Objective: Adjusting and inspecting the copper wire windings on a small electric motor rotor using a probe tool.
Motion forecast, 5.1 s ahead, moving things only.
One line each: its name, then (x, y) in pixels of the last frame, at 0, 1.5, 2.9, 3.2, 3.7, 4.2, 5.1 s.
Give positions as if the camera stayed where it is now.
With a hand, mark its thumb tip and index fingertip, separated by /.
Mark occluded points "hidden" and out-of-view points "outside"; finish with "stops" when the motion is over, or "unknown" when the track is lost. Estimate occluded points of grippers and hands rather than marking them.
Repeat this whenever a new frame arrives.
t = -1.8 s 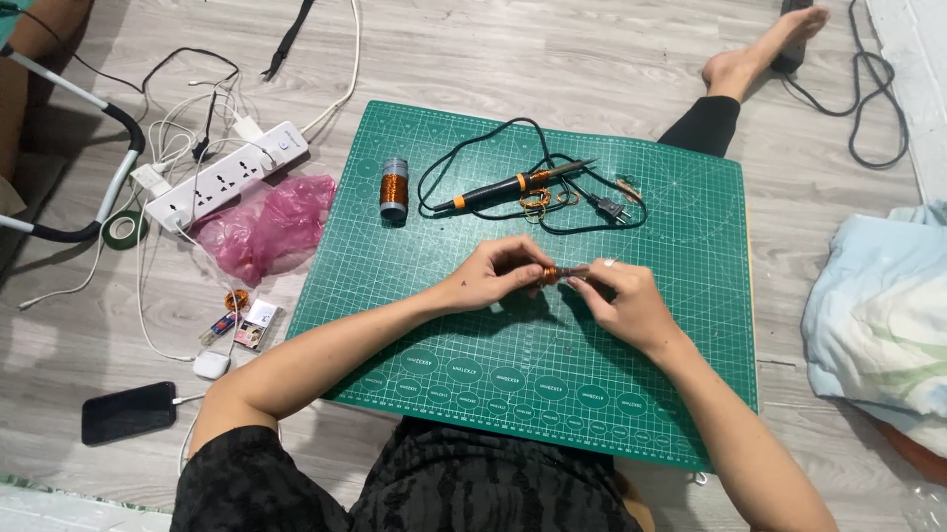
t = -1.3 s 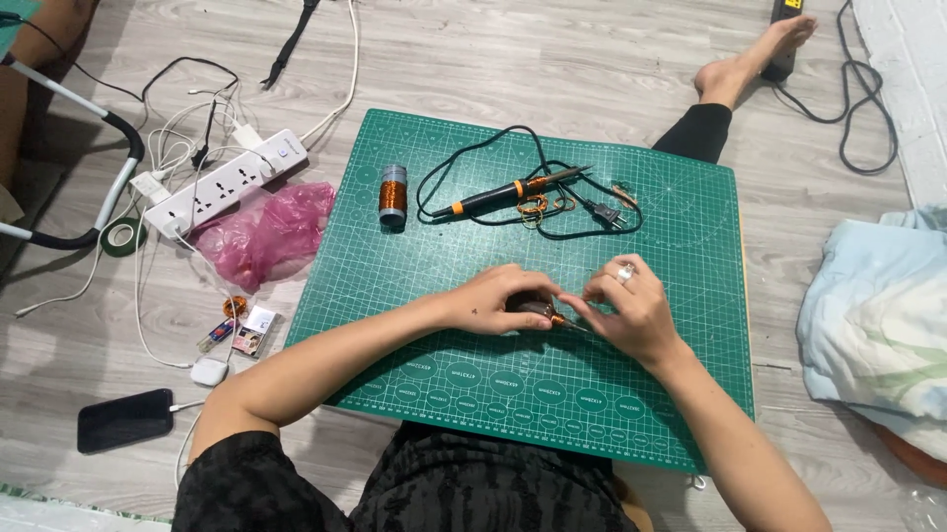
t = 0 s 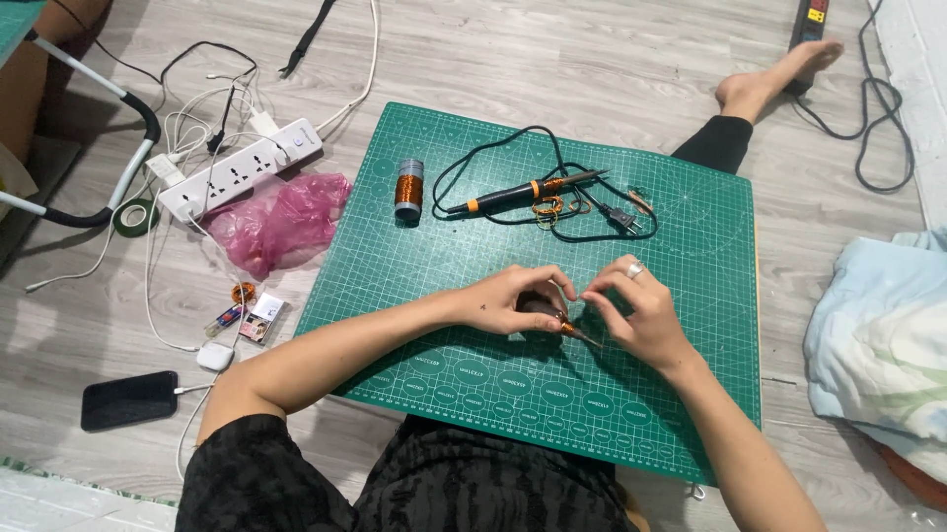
small motor rotor with copper windings: (542, 313) (537, 273) (520, 267) (520, 264) stops
left hand: (560, 328)/(571, 302) (539, 243)/(563, 250) (526, 225)/(538, 234) (525, 226)/(535, 236) (511, 218)/(523, 226) (519, 220)/(529, 229) (520, 218)/(532, 227)
right hand: (586, 292)/(587, 294) (579, 293)/(569, 289) (577, 294)/(579, 263) (587, 283)/(588, 279) (574, 291)/(581, 275) (564, 286)/(575, 278) (571, 289)/(584, 262)

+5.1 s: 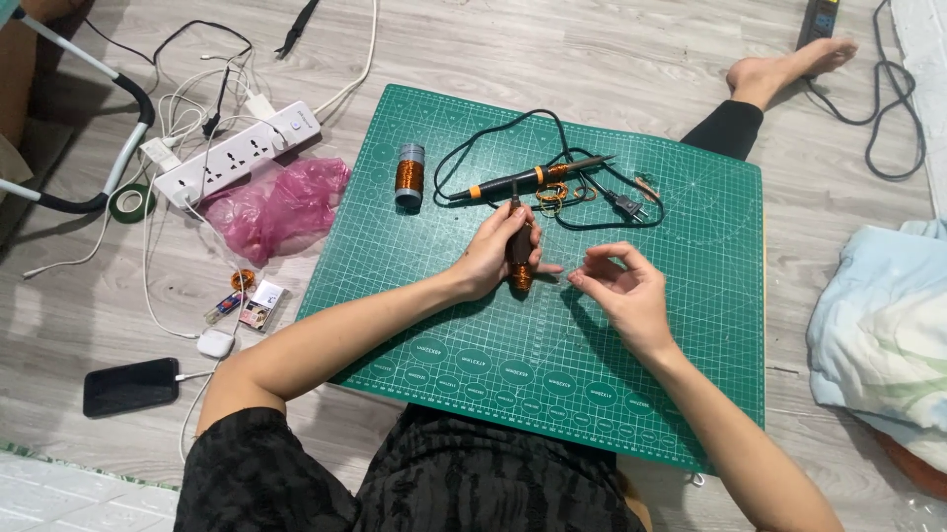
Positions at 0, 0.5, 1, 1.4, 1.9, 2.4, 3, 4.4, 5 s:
left hand: (523, 207)/(535, 216) (522, 205)/(537, 217) (531, 217)/(543, 228) (534, 218)/(545, 232) (550, 278)/(542, 232) (555, 267)/(536, 225) (554, 261)/(538, 223) (560, 280)/(547, 230) (559, 288)/(548, 235)

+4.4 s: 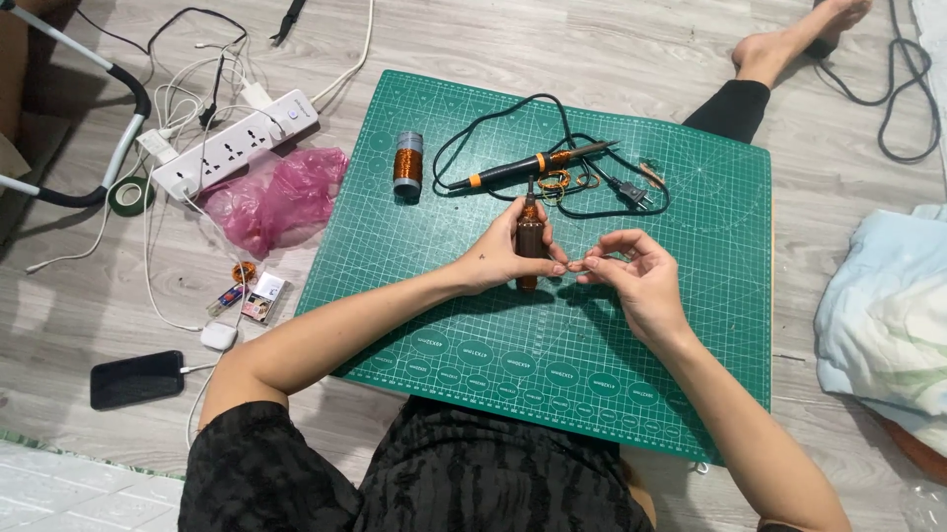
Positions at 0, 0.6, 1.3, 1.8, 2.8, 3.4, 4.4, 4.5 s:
small motor rotor with copper windings: (528, 241) (531, 244) (530, 239) (529, 227) (536, 231) (520, 220) (528, 227) (529, 227)
left hand: (561, 271)/(547, 220) (560, 279)/(549, 225) (530, 252)/(538, 209) (537, 220)/(521, 195) (541, 215)/(540, 196) (521, 201)/(513, 188) (531, 208)/(530, 190) (539, 214)/(535, 194)
right hand: (590, 260)/(604, 240) (581, 258)/(597, 242) (582, 263)/(595, 266) (554, 295)/(567, 294) (606, 255)/(600, 258) (607, 248)/(606, 243) (622, 239)/(617, 238) (622, 238)/(617, 236)

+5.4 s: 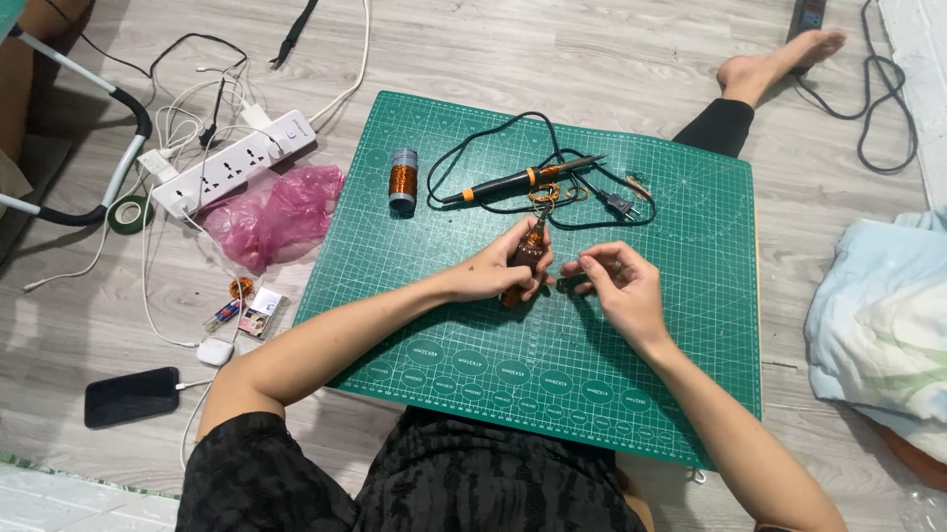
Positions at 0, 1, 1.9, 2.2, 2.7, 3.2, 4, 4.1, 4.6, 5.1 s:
small motor rotor with copper windings: (527, 259) (519, 241) (512, 229) (515, 229) (525, 244) (529, 250) (526, 249) (522, 245) (522, 245) (519, 253)
left hand: (527, 281)/(549, 243) (522, 246)/(517, 208) (516, 213)/(499, 203) (509, 210)/(498, 201) (518, 218)/(525, 206) (532, 232)/(534, 211) (535, 233)/(534, 209) (531, 229)/(529, 208) (530, 222)/(527, 208) (528, 222)/(538, 213)
right hand: (582, 257)/(581, 254) (596, 266)/(593, 265) (536, 327)/(547, 328) (537, 322)/(543, 324) (574, 289)/(580, 285) (597, 270)/(586, 274) (609, 278)/(598, 293) (611, 280)/(600, 294) (587, 277)/(606, 302) (601, 265)/(615, 288)

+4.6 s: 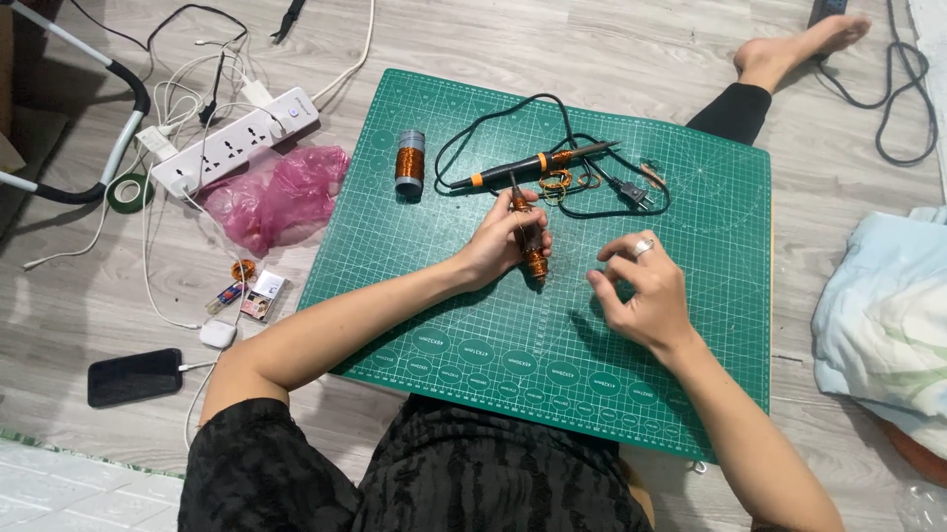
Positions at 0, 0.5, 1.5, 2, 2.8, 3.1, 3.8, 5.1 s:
small motor rotor with copper windings: (527, 233) (524, 241) (527, 241) (534, 253) (532, 260) (535, 265) (525, 256) (546, 300)
left hand: (535, 210)/(533, 194) (533, 210)/(543, 200) (529, 204)/(553, 197) (543, 227)/(568, 225) (550, 252)/(567, 250) (555, 257)/(568, 252) (539, 241)/(561, 244) (570, 320)/(588, 300)
right hand: (593, 267)/(612, 293) (608, 255)/(621, 279) (647, 241)/(642, 240) (630, 240)/(626, 231) (576, 279)/(562, 269) (587, 275)/(576, 267) (585, 275)/(567, 254) (587, 269)/(576, 266)

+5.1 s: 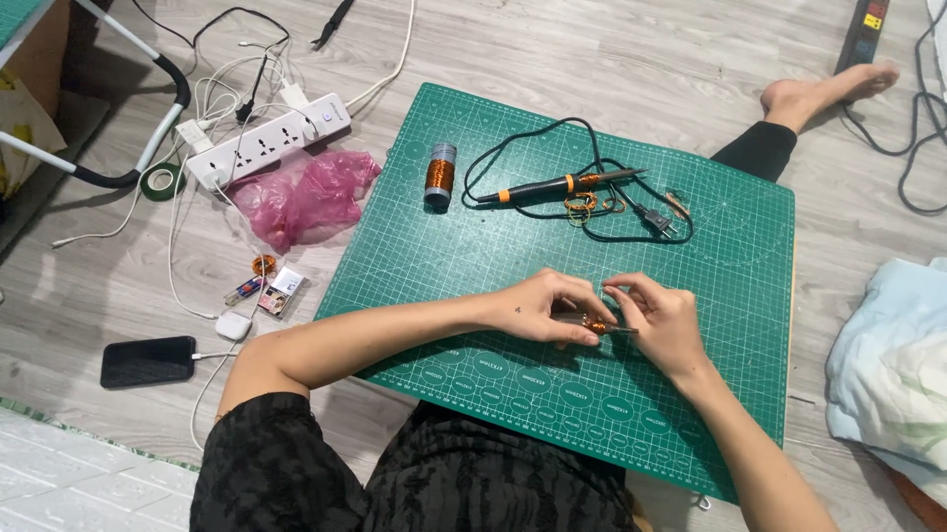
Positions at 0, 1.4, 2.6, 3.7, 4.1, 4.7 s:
small motor rotor with copper windings: (571, 318) (572, 284) (570, 313) (571, 301) (573, 310) (568, 325)
left hand: (595, 340)/(614, 321) (588, 283)/(588, 267) (594, 329)/(601, 314) (590, 311)/(594, 301) (588, 319)/(596, 313) (586, 337)/(605, 322)
right hand: (614, 290)/(603, 286) (624, 298)/(606, 288) (616, 300)/(634, 304) (605, 298)/(598, 293) (609, 303)/(608, 309) (605, 314)/(637, 322)

